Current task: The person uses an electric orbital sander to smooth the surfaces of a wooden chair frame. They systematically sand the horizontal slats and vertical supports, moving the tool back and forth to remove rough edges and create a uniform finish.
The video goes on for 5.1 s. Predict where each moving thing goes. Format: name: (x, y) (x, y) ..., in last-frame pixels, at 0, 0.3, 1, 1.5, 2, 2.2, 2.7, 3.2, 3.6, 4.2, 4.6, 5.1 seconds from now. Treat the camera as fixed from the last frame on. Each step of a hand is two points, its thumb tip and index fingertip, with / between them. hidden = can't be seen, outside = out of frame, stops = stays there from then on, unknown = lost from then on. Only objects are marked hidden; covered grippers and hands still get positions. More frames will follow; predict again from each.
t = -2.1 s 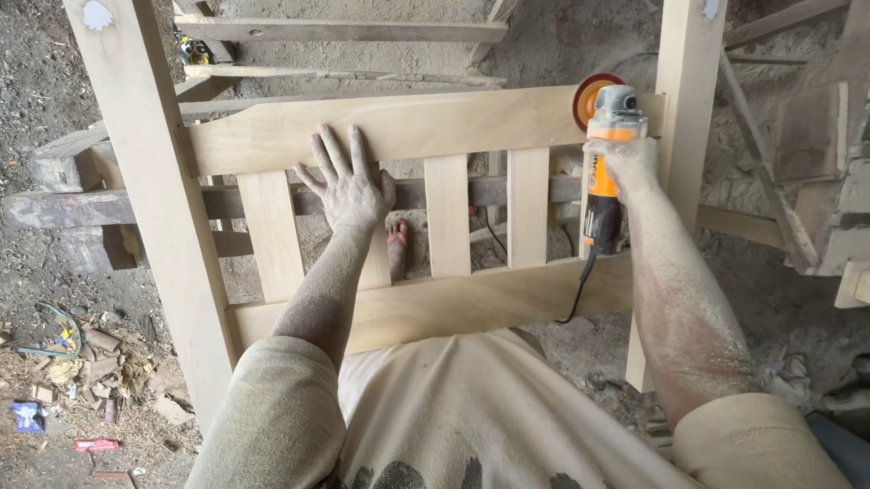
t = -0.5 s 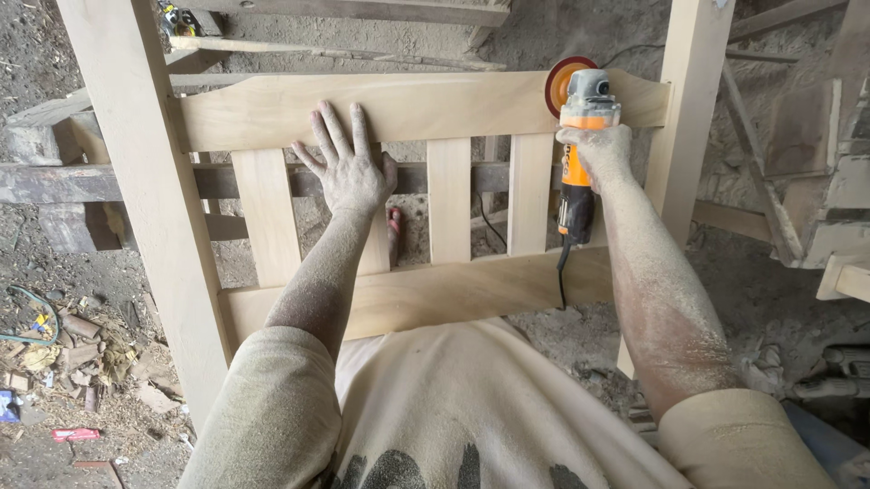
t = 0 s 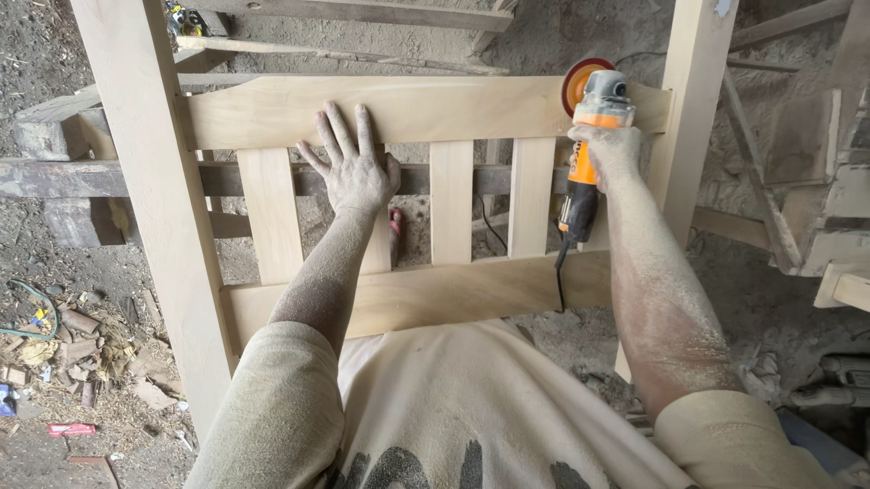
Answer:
orange corded electric sander: (590, 149) (521, 151) (595, 158) (640, 157) (621, 158) (657, 163) (571, 169) (651, 161) (504, 138) (256, 150) (265, 158) (195, 168)
left hand: (387, 159)/(357, 106) (389, 158)/(356, 104) (390, 158)/(356, 106) (389, 159)/(353, 108) (392, 161)/(356, 109) (392, 160)/(354, 107) (392, 162)/(355, 108) (391, 160)/(356, 105) (384, 162)/(346, 116) (253, 227)/(198, 157) (257, 227)/(221, 144) (185, 234)/(134, 150)
right hand: (574, 132)/(586, 122) (503, 152)/(516, 142) (575, 147)/(584, 133) (625, 145)/(634, 134) (601, 151)/(620, 136) (639, 150)/(646, 138) (551, 177)/(574, 155) (636, 144)/(646, 131) (483, 136)/(496, 121) (259, 145)/(286, 131) (273, 133)/(285, 142) (195, 150)/(215, 155)

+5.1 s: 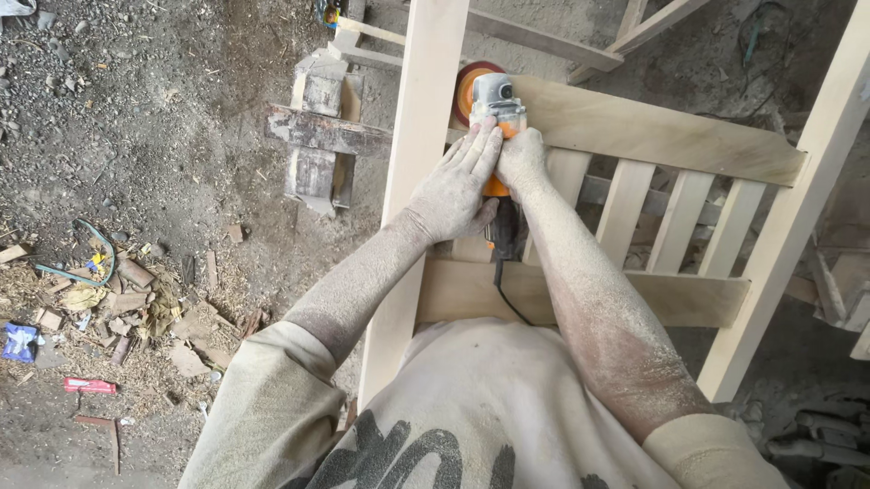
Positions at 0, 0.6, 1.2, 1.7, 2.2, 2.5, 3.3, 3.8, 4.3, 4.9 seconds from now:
orange corded electric sander: (499, 149) (555, 151) (537, 155) (506, 159) (632, 178) (716, 195) (610, 149) (680, 172) (804, 164) (795, 90)
left hand: (483, 204)/(493, 126) (532, 194)/(560, 124) (515, 207)/(532, 133) (494, 209)/(507, 137) (461, 168)/(457, 121) (460, 169)/(467, 122) (468, 163)/(469, 131) (590, 112)/(586, 77) (553, 120)/(556, 81) (454, 154)/(424, 112)
right hand: (484, 134)/(488, 140) (548, 130)/(547, 135) (524, 134)/(532, 144) (498, 146)/(505, 153) (613, 172)/(628, 167) (701, 177)/(710, 172) (592, 156)/(607, 140) (666, 168)/(680, 156) (785, 150)/(780, 144) (761, 84)/(749, 102)

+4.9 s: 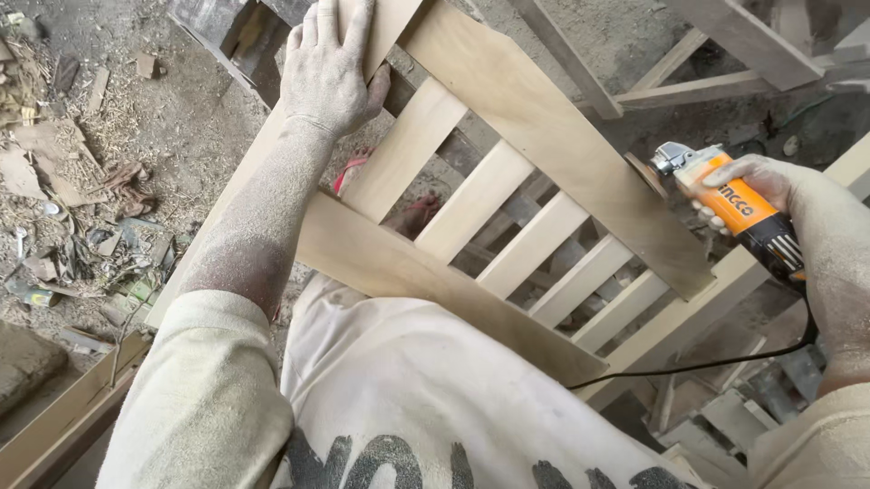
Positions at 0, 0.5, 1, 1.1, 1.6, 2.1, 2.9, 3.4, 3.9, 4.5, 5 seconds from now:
orange corded electric sander: (731, 204) (642, 106) (736, 209) (747, 244) (573, 228) (470, 152) (654, 311) (575, 195) (482, 293) (498, 420) (642, 316)
left hand: (381, 68)/outside (374, 66)/outside (375, 68)/outside (378, 67)/outside (378, 69)/outside (361, 42)/outside (378, 75)/outside (382, 66)/outside (318, 141)/(299, 61) (318, 149)/(288, 78) (251, 272)/(191, 248)
right hand: (709, 182)/(691, 195) (620, 84)/(602, 99) (706, 191)/(696, 198) (727, 227)/(716, 226) (554, 214)/(569, 203) (451, 143)/(471, 137) (658, 287)/(667, 282) (564, 177)/(587, 168) (464, 281)/(475, 270) (497, 405)/(504, 398) (639, 305)/(647, 300)

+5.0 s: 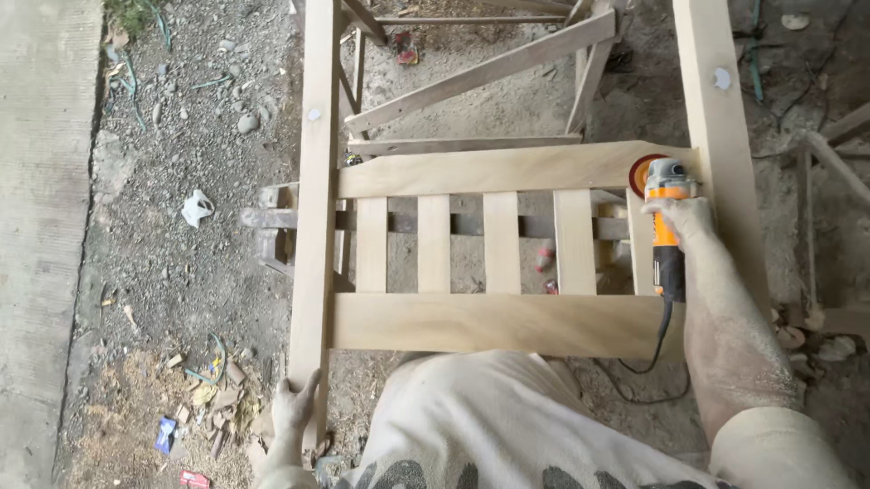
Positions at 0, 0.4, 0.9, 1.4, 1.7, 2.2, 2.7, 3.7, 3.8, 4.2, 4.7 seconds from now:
orange corded electric sander: (666, 220) (533, 187) (517, 189) (392, 182) (330, 253) (324, 184) (308, 266) (343, 242) (354, 200) (346, 72) (350, 38)
left hand: (320, 369)/(290, 377) (304, 344)/(293, 361) (292, 305)/(293, 298) (272, 369)/(268, 347) (256, 420)/(265, 401) (270, 422)/(281, 407) (252, 441)/(277, 421) (306, 369)/(282, 347) (311, 341)/(291, 318) (307, 225)/(296, 199) (298, 197)/(282, 177)
right hand: (645, 213)/(657, 207) (513, 184)/(526, 173) (495, 187)/(501, 180) (377, 184)/(381, 171) (325, 266)/(325, 250) (322, 190)/(317, 176) (309, 280)/(307, 263) (331, 260)/(338, 238) (346, 219)/(360, 201) (320, 89)/(334, 75) (323, 76)/(335, 60)

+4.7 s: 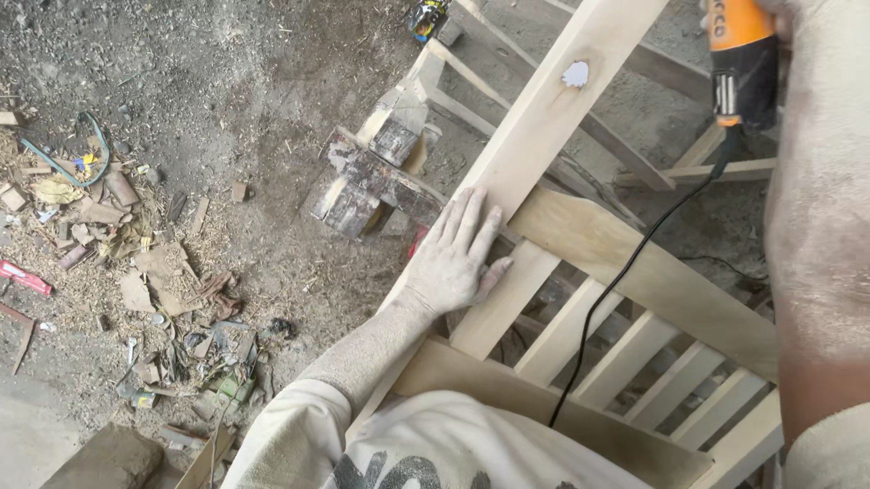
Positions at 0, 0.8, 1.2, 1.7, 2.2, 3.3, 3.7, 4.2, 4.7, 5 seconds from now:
orange corded electric sander: (741, 34) outside outside outside outside outside outside (821, 437) outside outside
left hand: (502, 262)/(491, 209) outside outside outside outside outside outside outside outside outside
right hand: (630, 34)/(661, 12) outside outside outside outside outside outside (807, 455)/(813, 428) outside outside

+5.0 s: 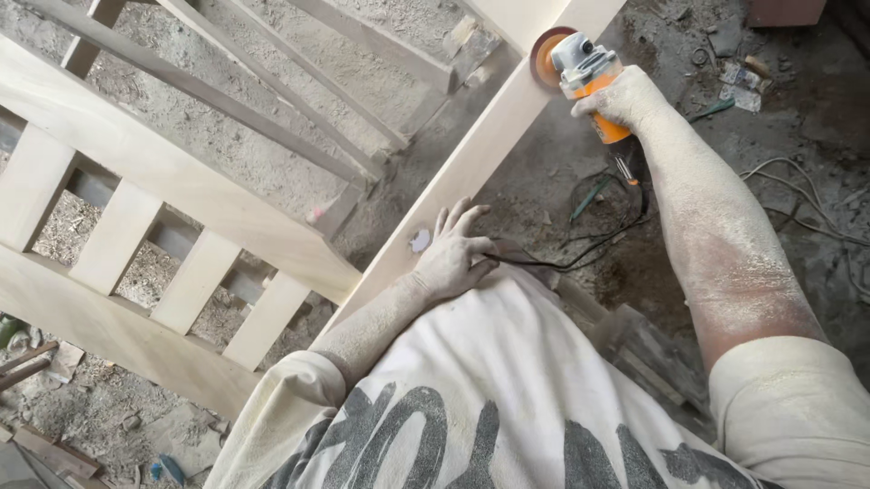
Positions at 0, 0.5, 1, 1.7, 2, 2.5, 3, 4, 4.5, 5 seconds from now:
orange corded electric sander: (604, 103) outside (624, 0) outside outside outside outside outside outside outside
left hand: (491, 270)/(494, 258) (544, 94)/(499, 70) (446, 152)/(439, 178) outside outside outside/(467, 9) outside/(510, 37) outside outside outside
right hand: (574, 117)/(593, 96) outside (635, 30)/(630, 9) outside outside outside outside outside outside outside

